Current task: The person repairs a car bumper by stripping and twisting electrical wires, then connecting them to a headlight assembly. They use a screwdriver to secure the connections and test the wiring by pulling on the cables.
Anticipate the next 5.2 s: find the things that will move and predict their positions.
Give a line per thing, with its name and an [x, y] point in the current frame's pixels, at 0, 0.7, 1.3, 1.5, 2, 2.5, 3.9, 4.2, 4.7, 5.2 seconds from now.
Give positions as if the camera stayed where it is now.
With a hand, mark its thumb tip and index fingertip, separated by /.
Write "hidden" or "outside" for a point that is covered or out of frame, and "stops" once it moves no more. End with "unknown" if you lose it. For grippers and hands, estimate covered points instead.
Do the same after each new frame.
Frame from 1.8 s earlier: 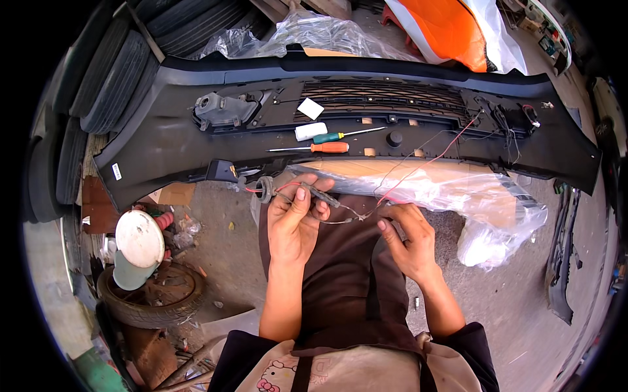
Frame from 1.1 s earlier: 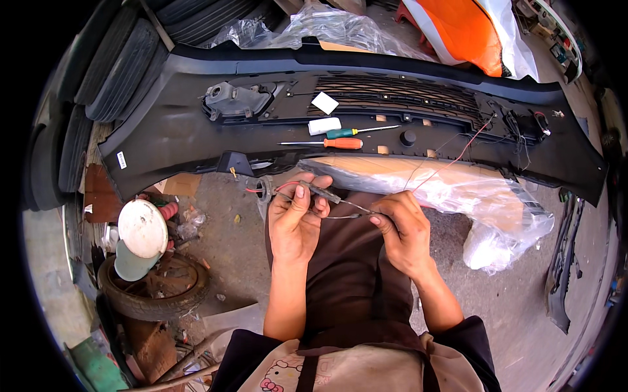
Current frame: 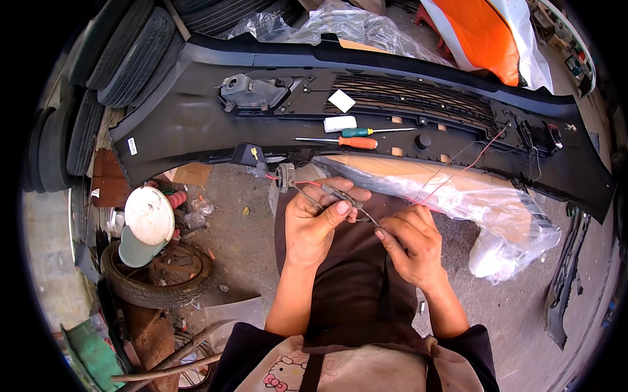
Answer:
wiring harness with grey socket cap: [310, 183] [308, 196] [319, 193] [320, 193] [309, 192] [312, 186] [317, 177] [314, 178] [312, 182] [281, 222]
left hand: [344, 204]/[344, 185] [346, 211]/[349, 188] [352, 214]/[361, 191] [349, 217]/[359, 195] [346, 212]/[350, 192] [358, 203]/[349, 203] [332, 191]/[348, 180] [314, 189]/[337, 204] [301, 191]/[321, 217] [274, 230]/[292, 228]
right hand: [379, 234]/[384, 224] [363, 224]/[367, 220] [390, 203]/[387, 216] [394, 191]/[389, 207] [370, 203]/[364, 200] [368, 210]/[368, 195] [371, 208]/[369, 195] [335, 219]/[335, 215] [333, 230]/[335, 218] [313, 245]/[318, 240]

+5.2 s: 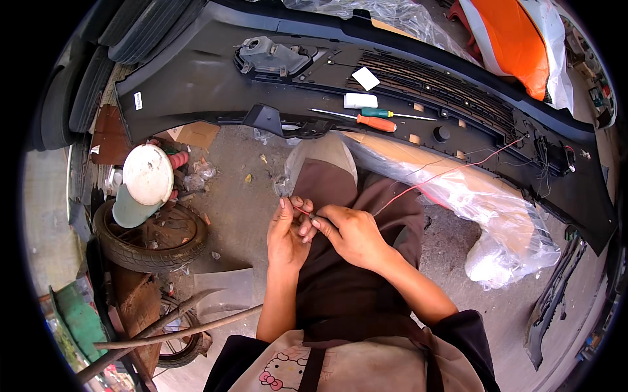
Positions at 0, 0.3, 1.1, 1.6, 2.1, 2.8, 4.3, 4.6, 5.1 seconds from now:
wiring harness with grey socket cap: [289, 194] [282, 195] [287, 178] [285, 181] [282, 178] [285, 179] [288, 171] [287, 167] [284, 165]
left hand: [280, 201]/[299, 202] [285, 198]/[295, 190] [283, 172]/[292, 175] [282, 178]/[294, 173] [286, 178]/[293, 173] [287, 171]/[293, 170] [296, 173]/[307, 173] [297, 173]/[306, 174] [303, 179]/[310, 174]
right hand: [318, 223]/[324, 217] [293, 207]/[304, 209] [299, 202]/[302, 198] [319, 201]/[319, 186] [302, 191]/[306, 188] [309, 198]/[311, 196] [321, 197]/[326, 192] stops

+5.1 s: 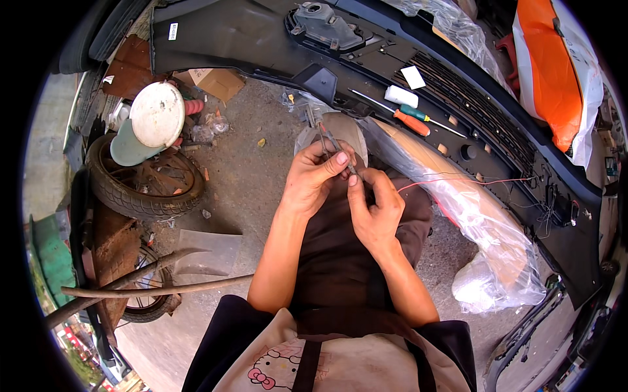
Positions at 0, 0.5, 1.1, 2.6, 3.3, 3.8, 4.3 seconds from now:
wiring harness with grey socket cap: [325, 135] [325, 136] [327, 131] [324, 140] [327, 142] [328, 165] [348, 143]
left hand: [343, 155]/[349, 152] [344, 156]/[352, 153] [345, 147]/[348, 154] [356, 159]/[356, 162] [339, 159]/[355, 155] [340, 177]/[357, 176] [347, 155]/[365, 156]
right hand: [354, 178]/[360, 175] [356, 177]/[360, 175] [360, 177]/[367, 173] [363, 179]/[367, 175] [372, 179]/[372, 177] [358, 198]/[364, 191] [376, 193]/[381, 187]

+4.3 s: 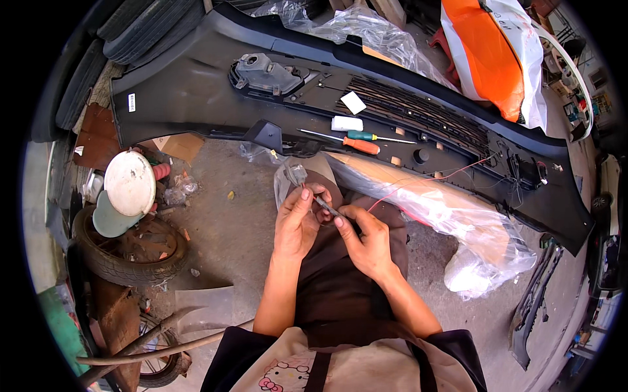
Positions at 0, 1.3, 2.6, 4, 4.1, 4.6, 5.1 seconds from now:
wiring harness with grey socket cap: [302, 182] [310, 182] [312, 184] [350, 186] [350, 182] [316, 138] [258, 94]
left hand: [304, 194]/[320, 190] [337, 203]/[338, 195] [316, 201]/[335, 210] [332, 185]/[328, 173] [329, 177]/[325, 165] [301, 133]/[302, 119] [248, 97]/[245, 90]
right hand: [337, 220]/[341, 213] [341, 223]/[344, 214] [330, 233]/[333, 225] [347, 202]/[346, 175] [346, 195]/[346, 170] [313, 143]/[313, 137] [250, 82]/[252, 93]

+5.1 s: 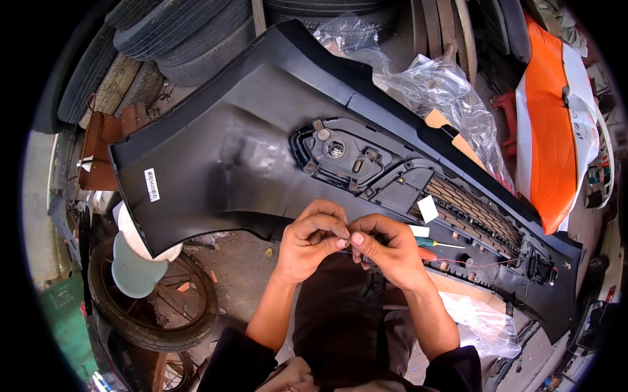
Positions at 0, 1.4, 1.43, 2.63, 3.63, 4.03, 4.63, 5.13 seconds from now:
wiring harness with grey socket cap: [363, 250] [350, 203] [350, 205] [365, 222] [368, 205] [355, 178] [355, 181] [358, 174]
left hand: [346, 241]/[344, 234] [318, 172]/[318, 173] [315, 172]/[316, 173] [335, 212]/[327, 190] [366, 219]/[366, 217] [345, 189]/[340, 183] [350, 178]/[345, 168] [346, 177]/[343, 167]
right hand: [356, 234]/[350, 236] [340, 176]/[327, 183] [340, 178]/[328, 186] [361, 188]/[347, 193] [368, 156]/[358, 165] [356, 149]/[356, 151] [343, 149]/[348, 147] [346, 138]/[350, 134]

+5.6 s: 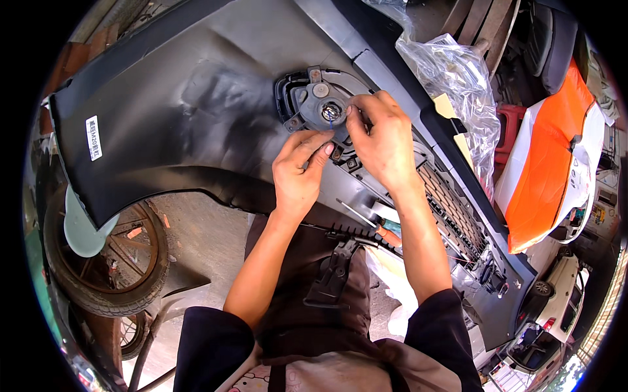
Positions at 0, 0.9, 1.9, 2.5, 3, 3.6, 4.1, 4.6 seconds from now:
wiring harness with grey socket cap: [348, 157] [342, 156] [349, 153] [352, 152] [349, 157] [356, 138] stops
left hand: [331, 147]/[329, 134] [333, 147]/[333, 134] [341, 136]/[316, 87] [348, 137]/[318, 85] [343, 138]/[316, 89] [343, 134]/[316, 91] [338, 133]/[339, 120] [343, 118]/[336, 108]
right hand: [352, 111]/[354, 106] [337, 107]/[340, 104] [339, 108]/[339, 104] [341, 105]/[344, 99] [337, 109]/[343, 108] [358, 114]/[359, 100] stops

